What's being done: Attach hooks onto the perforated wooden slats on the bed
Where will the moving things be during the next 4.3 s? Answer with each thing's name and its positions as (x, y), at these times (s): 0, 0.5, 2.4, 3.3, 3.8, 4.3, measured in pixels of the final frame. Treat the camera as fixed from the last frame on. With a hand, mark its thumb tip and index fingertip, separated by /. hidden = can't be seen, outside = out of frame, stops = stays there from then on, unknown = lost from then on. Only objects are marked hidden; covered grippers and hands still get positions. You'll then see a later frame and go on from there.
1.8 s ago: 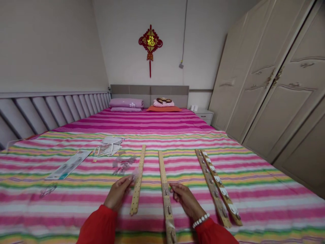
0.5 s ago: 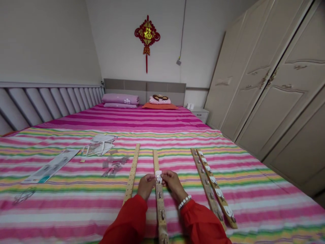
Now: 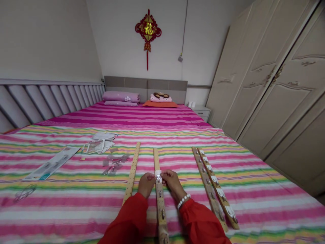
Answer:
clear adhesive hook: (158, 177) (158, 178) (159, 178) (159, 179) (159, 183) (160, 188)
perforated wooden slat: (159, 192) (159, 192) (159, 191) (160, 192) (160, 197) (160, 199)
left hand: (158, 177)/(154, 178) (158, 179)/(154, 178) (163, 172)/(155, 179) (156, 169)/(153, 177) (158, 181)/(160, 186) (150, 185)/(150, 186)

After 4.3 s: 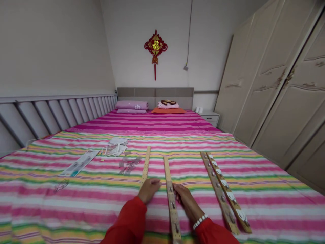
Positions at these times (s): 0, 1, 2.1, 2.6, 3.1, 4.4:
clear adhesive hook: hidden (132, 171) (168, 185) (169, 183) (170, 183) (171, 186)
left hand: (162, 184)/(161, 186) (133, 171)/(134, 172) (169, 186)/(168, 182) (168, 182)/(169, 184) (168, 181)/(168, 184) (171, 180)/(169, 181)
right hand: (173, 183)/(172, 188) (174, 184)/(172, 186) (173, 189)/(173, 189) (174, 185)/(175, 188) (177, 182)/(175, 185) (174, 180)/(176, 182)

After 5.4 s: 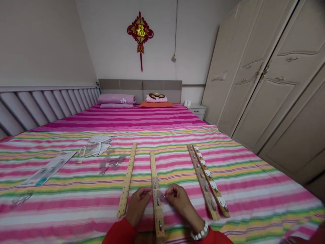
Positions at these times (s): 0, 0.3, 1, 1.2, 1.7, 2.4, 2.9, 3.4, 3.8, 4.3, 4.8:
clear adhesive hook: (160, 195) (161, 185) (155, 168) (154, 171) (154, 172) (155, 173) (155, 174) (155, 173) (155, 173) (155, 173) (155, 178)
left hand: (154, 191)/(152, 190) (159, 186)/(157, 185) (157, 165)/(153, 165) (155, 167)/(151, 168) (154, 169)/(151, 170) (153, 170)/(149, 171) (155, 169)/(151, 170) (158, 169)/(153, 170) (157, 168)/(151, 171) (154, 170)/(149, 174) (156, 176)/(150, 181)
right hand: (167, 195)/(169, 195) (164, 183)/(169, 185) (157, 165)/(159, 168) (156, 168)/(160, 170) (156, 170)/(158, 172) (155, 174)/(158, 170) (155, 175)/(158, 171) (152, 175)/(159, 171) (157, 175)/(158, 172) (156, 176)/(155, 175) (155, 180)/(155, 180)

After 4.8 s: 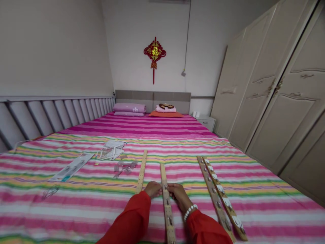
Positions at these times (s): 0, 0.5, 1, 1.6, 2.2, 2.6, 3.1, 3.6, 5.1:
clear adhesive hook: hidden (118, 172) (125, 172) (157, 181) (163, 183) (166, 176) (165, 171) (164, 174) (164, 176)
left hand: (166, 184)/(161, 189) (121, 174)/(120, 173) (125, 171)/(122, 172) (156, 178)/(153, 172) (163, 178)/(163, 175) (167, 174)/(164, 174) (166, 168)/(162, 168) (163, 170)/(161, 170) (167, 172)/(161, 173)
right hand: (166, 188)/(165, 189) (167, 184)/(167, 188) (169, 184)/(168, 187) (162, 186)/(165, 175) (165, 183)/(167, 183) (169, 174)/(170, 178) (167, 171)/(169, 174) (166, 174)/(168, 176) (163, 178)/(168, 177)

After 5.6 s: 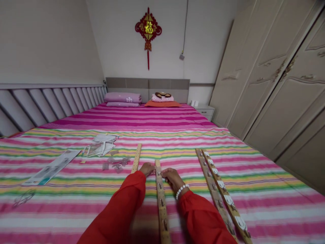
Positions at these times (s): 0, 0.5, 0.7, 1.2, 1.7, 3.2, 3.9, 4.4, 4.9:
clear adhesive hook: hidden hidden hidden (112, 169) (134, 171) (159, 164) stops
right hand: (162, 175)/(163, 173) (164, 170)/(165, 175) (163, 170)/(165, 175) (164, 168)/(165, 174) (165, 169)/(167, 174) (162, 163)/(163, 165) (161, 160)/(161, 161) (160, 161)/(161, 162) (159, 164)/(161, 162)

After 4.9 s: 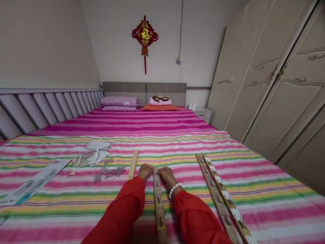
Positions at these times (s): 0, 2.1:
right hand: (158, 173)/(160, 171) (161, 166)/(160, 171)

